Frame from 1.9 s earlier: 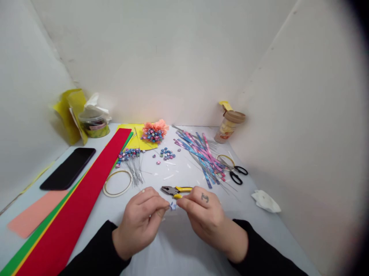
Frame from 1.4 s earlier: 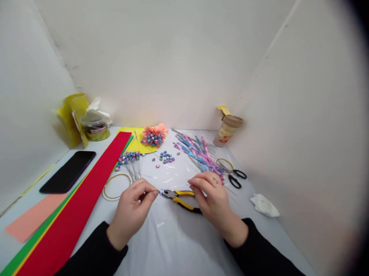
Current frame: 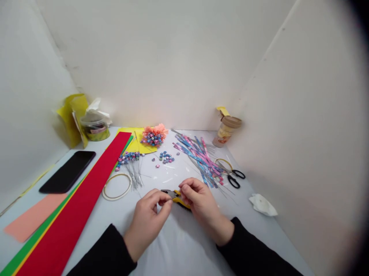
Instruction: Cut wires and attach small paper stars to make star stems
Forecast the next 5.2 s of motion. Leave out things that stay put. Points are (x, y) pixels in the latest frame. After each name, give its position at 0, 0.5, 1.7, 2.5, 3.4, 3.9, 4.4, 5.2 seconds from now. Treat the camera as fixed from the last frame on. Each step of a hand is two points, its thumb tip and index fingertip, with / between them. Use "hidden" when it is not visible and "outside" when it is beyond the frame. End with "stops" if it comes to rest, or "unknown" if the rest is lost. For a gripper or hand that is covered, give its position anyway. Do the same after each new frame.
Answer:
blue paper star: hidden hidden hidden (189, 177) (168, 198) (156, 183) (151, 182) (153, 167)
thin metal wire: (175, 195) (180, 194) (175, 199) (177, 211) (167, 233) (163, 218) (158, 210) (160, 199)
left hand: (169, 200)/(172, 204) (167, 198)/(170, 205) (173, 206)/(170, 212) (173, 198)/(176, 196) (170, 201)/(172, 204) (162, 186)/(159, 193) (157, 184)/(154, 189) (162, 186)/(159, 189)
right hand: (182, 185)/(180, 188) (178, 194)/(177, 196) (182, 188)/(183, 190) (177, 195)/(178, 201) (161, 220)/(171, 228) (160, 221)/(164, 222) (156, 225)/(163, 224) (161, 215)/(167, 214)

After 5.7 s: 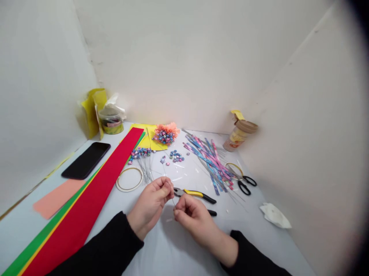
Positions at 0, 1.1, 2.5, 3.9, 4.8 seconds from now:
yellow and black pliers: (191, 196) (191, 196) (191, 196) (179, 196) (190, 193)
blue paper star: (163, 161) (144, 154) hidden hidden hidden
thin metal wire: (171, 196) (144, 169) hidden hidden hidden
thin metal wire: hidden hidden (203, 169) (154, 184) (171, 182)
left hand: (175, 183)/(170, 189) (160, 181)/(157, 173) (172, 189)/(171, 186) (159, 174)/(159, 175) (168, 188)/(175, 180)
right hand: (174, 212)/(181, 214) (171, 193)/(175, 197) (200, 168)/(203, 165) (190, 210)/(190, 196) (194, 209)/(185, 197)

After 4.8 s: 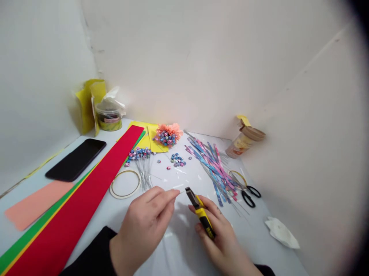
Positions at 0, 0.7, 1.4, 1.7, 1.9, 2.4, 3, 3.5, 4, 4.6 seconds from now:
yellow and black pliers: (199, 211) (198, 213) (197, 232) (203, 208) (206, 211) (208, 211) (206, 217) (206, 214) (185, 213) (191, 214)
thin metal wire: (176, 194) (175, 195) (173, 207) (174, 195) (174, 194) (179, 205) (180, 206) (178, 202) (170, 189) (178, 206)
left hand: (172, 200)/(181, 192) (171, 201)/(181, 191) (172, 202)/(179, 208) (167, 194)/(173, 196) (168, 197)/(174, 197) (176, 203)/(181, 212) (174, 204)/(180, 214) (171, 204)/(178, 205) (172, 190)/(170, 187) (177, 207)/(180, 212)
right hand: (199, 224)/(189, 210) (198, 228)/(188, 220) (216, 266)/outside (199, 228)/(190, 208) (204, 220)/(198, 204) (208, 218)/(201, 207) (204, 225)/(195, 214) (203, 224)/(196, 211) (184, 240)/(189, 219) (207, 207)/(199, 205)

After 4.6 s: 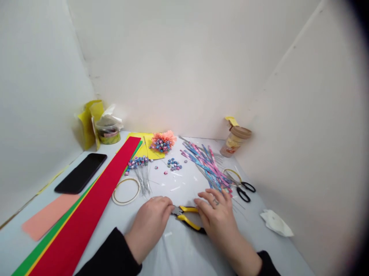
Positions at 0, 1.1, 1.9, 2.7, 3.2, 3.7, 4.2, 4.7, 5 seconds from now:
thin metal wire: (175, 206) (193, 205) (202, 212) (203, 215) stops
pink and blue paper star: (156, 168) (176, 195) (186, 211) stops
left hand: (174, 207)/(177, 212) (177, 191)/(178, 191) (189, 215)/(186, 205) (189, 216)/(187, 211) stops
right hand: (201, 204)/(194, 204) (198, 207)/(190, 207) (200, 217)/(193, 213) (200, 219)/(193, 215) (199, 218)/(190, 214) stops

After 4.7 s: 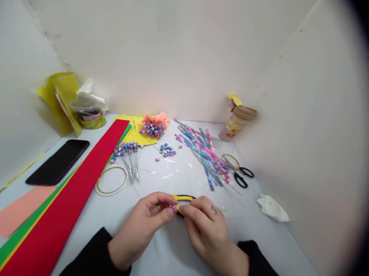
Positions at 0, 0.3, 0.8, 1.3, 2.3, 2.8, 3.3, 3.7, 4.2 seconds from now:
left hand: (177, 209)/(176, 203) (177, 209)/(176, 204) (177, 212)/(180, 209) (176, 213)/(180, 211) (176, 213)/(179, 209) (180, 216)/(179, 208) (181, 212)/(179, 204) stops

